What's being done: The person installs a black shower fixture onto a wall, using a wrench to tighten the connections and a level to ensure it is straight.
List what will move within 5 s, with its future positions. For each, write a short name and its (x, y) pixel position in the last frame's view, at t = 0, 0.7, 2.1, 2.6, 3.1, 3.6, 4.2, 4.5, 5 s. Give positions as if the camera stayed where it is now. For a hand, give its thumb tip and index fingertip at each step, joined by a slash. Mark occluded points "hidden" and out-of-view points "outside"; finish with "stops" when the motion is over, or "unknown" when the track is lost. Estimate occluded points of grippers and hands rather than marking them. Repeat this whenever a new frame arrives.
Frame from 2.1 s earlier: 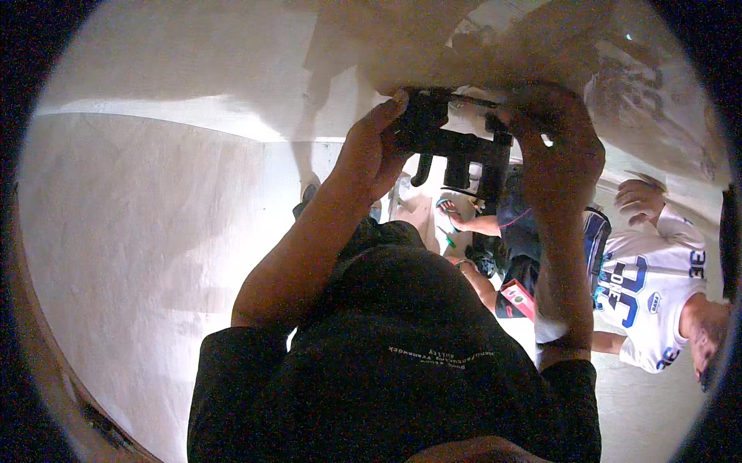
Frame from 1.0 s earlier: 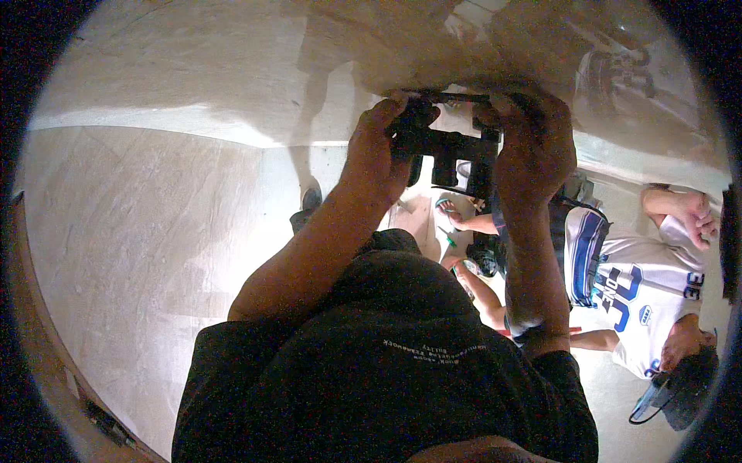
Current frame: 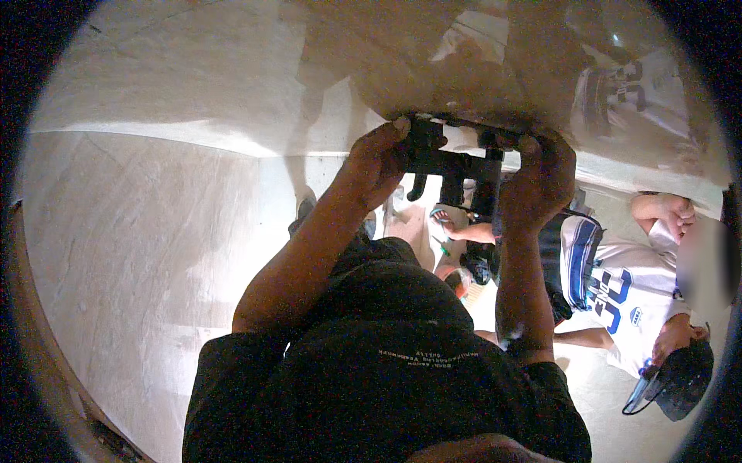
metal wrench: (473, 125) (460, 144) (465, 179) (466, 182) (463, 181) (460, 180) (459, 186) stops
left hand: (402, 121)/(426, 121) (397, 141)/(423, 135) (432, 207)/(432, 192) (431, 207)/(428, 189) (432, 210)/(429, 188) (432, 209)/(427, 188) (433, 213)/(432, 196) (434, 210)/(428, 188) (435, 211)/(431, 194)
right hand: (521, 138)/(527, 123) (475, 145)/(470, 125) (493, 169)/(501, 159) (490, 172)/(501, 166) (490, 171)/(497, 159) (491, 169)/(496, 159) (494, 172)/(500, 168) (491, 172)/(497, 165) (482, 167)/(493, 157)

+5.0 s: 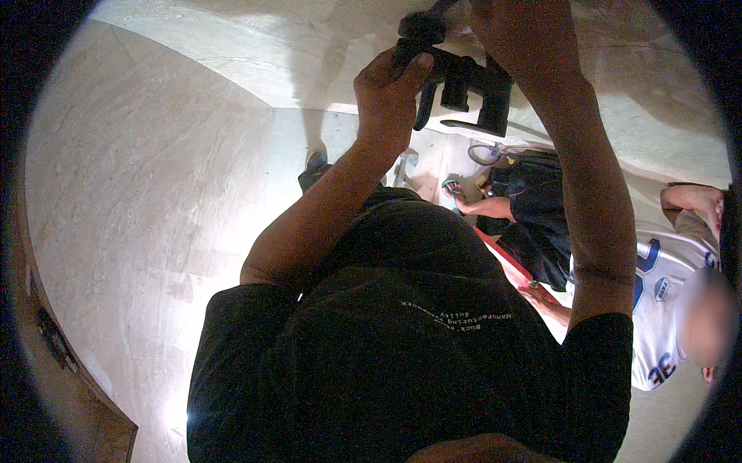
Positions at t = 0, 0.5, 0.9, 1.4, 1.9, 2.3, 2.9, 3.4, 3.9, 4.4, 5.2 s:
metal wrench: (443, 6) (439, 8) (437, 8) outside (509, 103) (535, 167) (460, 171) (411, 238) (355, 269) hidden hidden
left hand: (432, 61)/(430, 55) (431, 64)/(428, 58) (431, 62)/(430, 58) (431, 64)/(425, 59) (412, 44)/(420, 53) (406, 47)/(407, 49) (391, 45)/(385, 55) (294, 176)/(295, 174) (273, 166)/(277, 157) (292, 199)/(296, 191) (288, 169)/(291, 161)
right hand: outside outside outside outside (609, 101)/(601, 93) (525, 158)/(522, 168) (458, 171)/(458, 167) (407, 244)/(411, 242) (351, 273)/(355, 272) (337, 277)/(341, 275) (350, 253)/(353, 252)

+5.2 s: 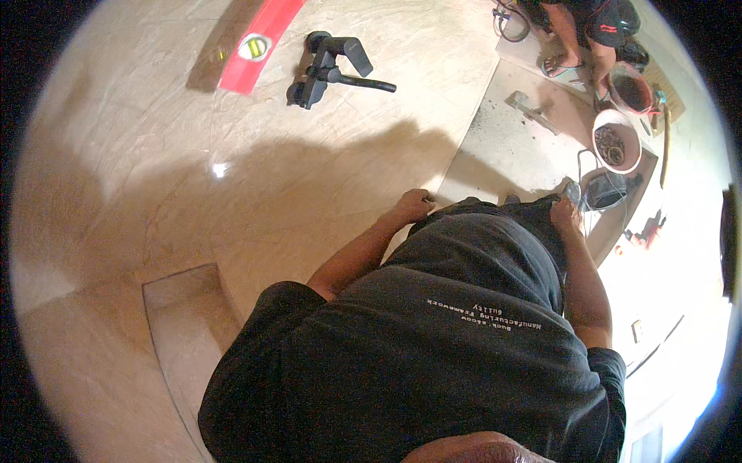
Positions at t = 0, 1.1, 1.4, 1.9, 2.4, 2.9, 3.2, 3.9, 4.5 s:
left hand: (431, 205)/(431, 200) (432, 209)/(431, 204) (438, 211)/(437, 205) (443, 220)/(442, 215) (445, 220)/(445, 216) (443, 221)/(443, 217) (442, 222)/(442, 218) (446, 214)/(445, 209) (439, 220)/(438, 215)

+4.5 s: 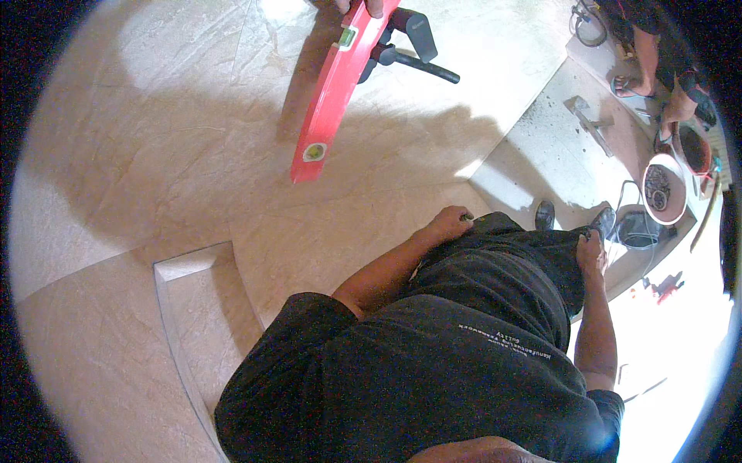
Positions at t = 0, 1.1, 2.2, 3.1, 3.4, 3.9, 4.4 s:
metal wrench: (587, 234) (591, 236) (568, 128) (447, 12) stops
left hand: (470, 225)/(470, 217) (477, 216)/(469, 214) (310, 104)/(300, 103) (332, 110)/(322, 92) (330, 109)/(323, 97) stops
right hand: (581, 235)/(592, 230) (584, 236)/(592, 234) (551, 126)/(557, 125) (420, 3)/outside stops

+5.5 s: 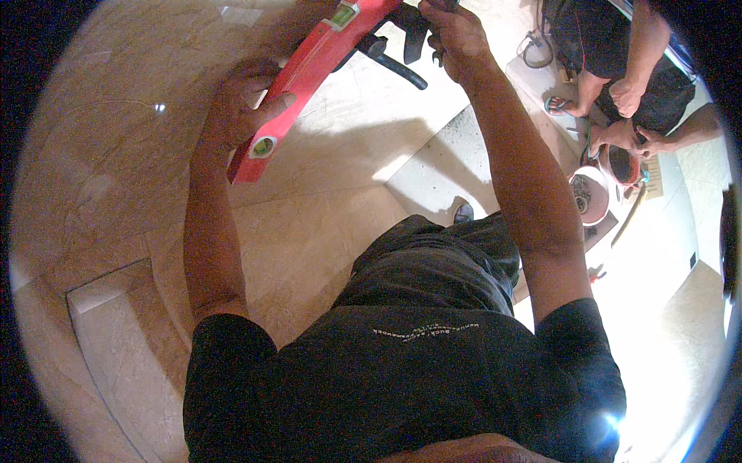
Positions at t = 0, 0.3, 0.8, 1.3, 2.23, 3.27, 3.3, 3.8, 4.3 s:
metal wrench: (444, 23) (444, 25) (510, 77) (536, 140) (540, 109) (287, 21) (288, 21) (281, 24) (268, 40)
left hand: (291, 99)/(283, 81) (288, 99)/(279, 83) (313, 91)/(293, 64) (299, 78)/(284, 79) (319, 99)/(300, 95) (317, 75)/(335, 52) (318, 74)/(335, 52) (346, 57)/(349, 47) (328, 65)/(339, 49)
right hand: (425, 5)/outside (420, 8)/(410, 2) (498, 70)/(488, 77) (531, 138)/(526, 134) (532, 108)/(521, 102) (286, 2)/(282, 3) (287, 3)/(283, 3) (280, 16)/(275, 10) (265, 32)/(257, 32)

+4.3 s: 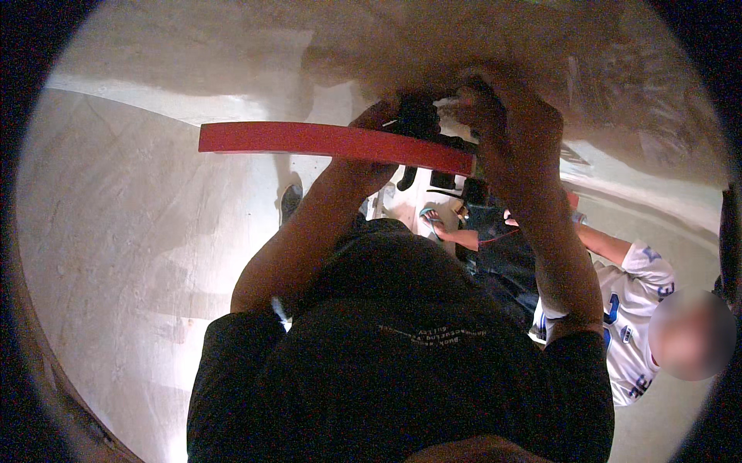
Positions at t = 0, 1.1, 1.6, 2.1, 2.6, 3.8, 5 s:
metal wrench: (454, 98) (435, 98) (434, 97) (433, 94) (436, 90) (417, 79) (357, 317)
left hand: (396, 111)/(415, 107) (413, 165)/(413, 133) (415, 153)/(417, 133) (412, 148)/(415, 135) (410, 144)/(413, 135) (411, 156)/(411, 140) (272, 245)/(265, 238)
right hand: (467, 97)/(463, 77) (452, 89)/(451, 73) (453, 87)/(450, 72) (449, 87)/(448, 72) (452, 83)/(450, 65) (439, 87)/(429, 62) (358, 323)/(357, 320)

